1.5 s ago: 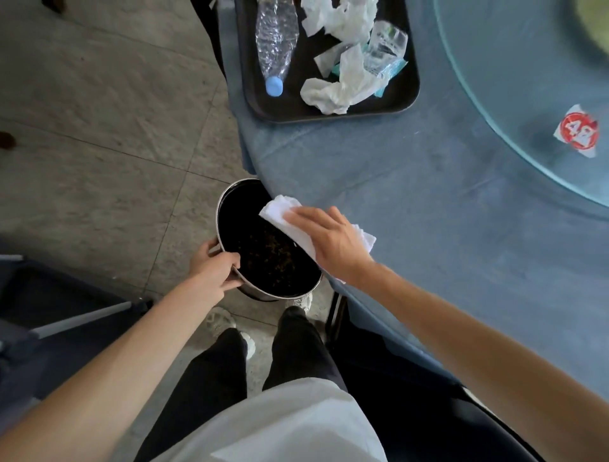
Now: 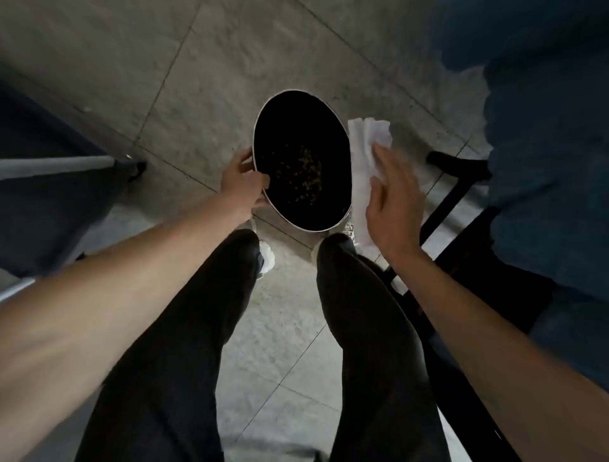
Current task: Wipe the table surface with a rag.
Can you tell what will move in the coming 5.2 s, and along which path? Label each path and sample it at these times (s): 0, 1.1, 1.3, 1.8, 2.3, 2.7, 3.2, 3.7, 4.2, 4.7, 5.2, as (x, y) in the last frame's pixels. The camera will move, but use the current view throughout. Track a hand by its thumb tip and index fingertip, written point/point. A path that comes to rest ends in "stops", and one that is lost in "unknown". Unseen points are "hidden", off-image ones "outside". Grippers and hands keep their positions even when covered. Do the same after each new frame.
black round trash bin: (302, 161) (289, 174) stops
white folded rag: (367, 176) (321, 187) (323, 179) hidden hidden hidden hidden hidden hidden hidden hidden
left hand: (267, 186)/(258, 152) (290, 179)/(295, 176) (297, 185)/(311, 193) unknown
right hand: (379, 179)/(378, 148) (334, 190)/(350, 153) (341, 187)/(378, 119) unknown

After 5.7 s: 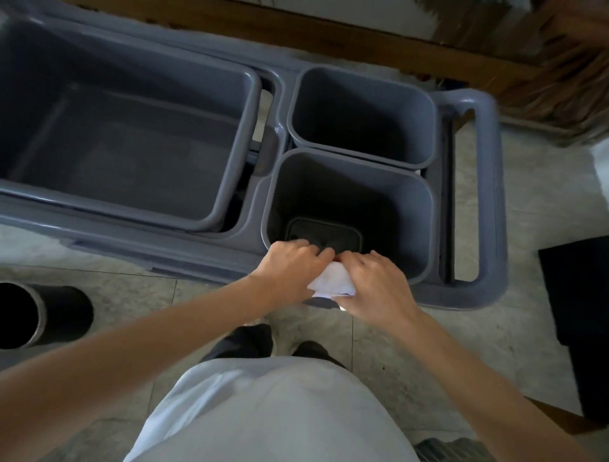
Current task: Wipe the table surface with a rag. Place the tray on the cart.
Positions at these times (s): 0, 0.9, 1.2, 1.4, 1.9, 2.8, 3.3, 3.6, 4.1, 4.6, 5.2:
left hand: (322, 281)/(326, 254) outside unknown
right hand: (331, 299)/(340, 269) outside outside unknown

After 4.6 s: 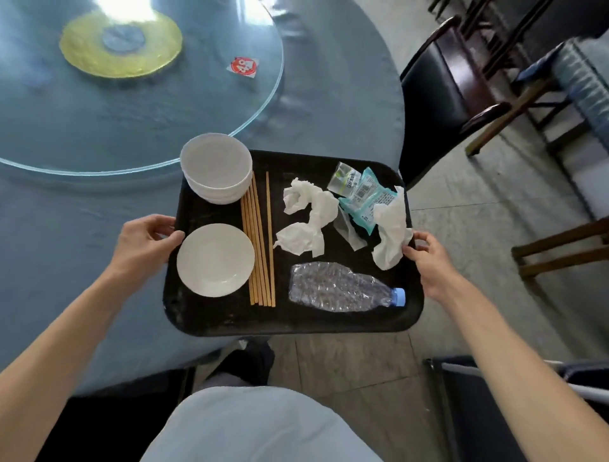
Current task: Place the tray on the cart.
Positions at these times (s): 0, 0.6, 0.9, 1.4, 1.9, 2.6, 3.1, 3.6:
black tray with dishes and litter: (293, 244) (508, 359) outside outside outside outside outside outside
left hand: (183, 234)/(183, 228) (395, 272)/(418, 280) (553, 325)/(596, 351) outside outside outside outside outside
right hand: (400, 247)/(404, 236) outside outside outside outside outside outside outside

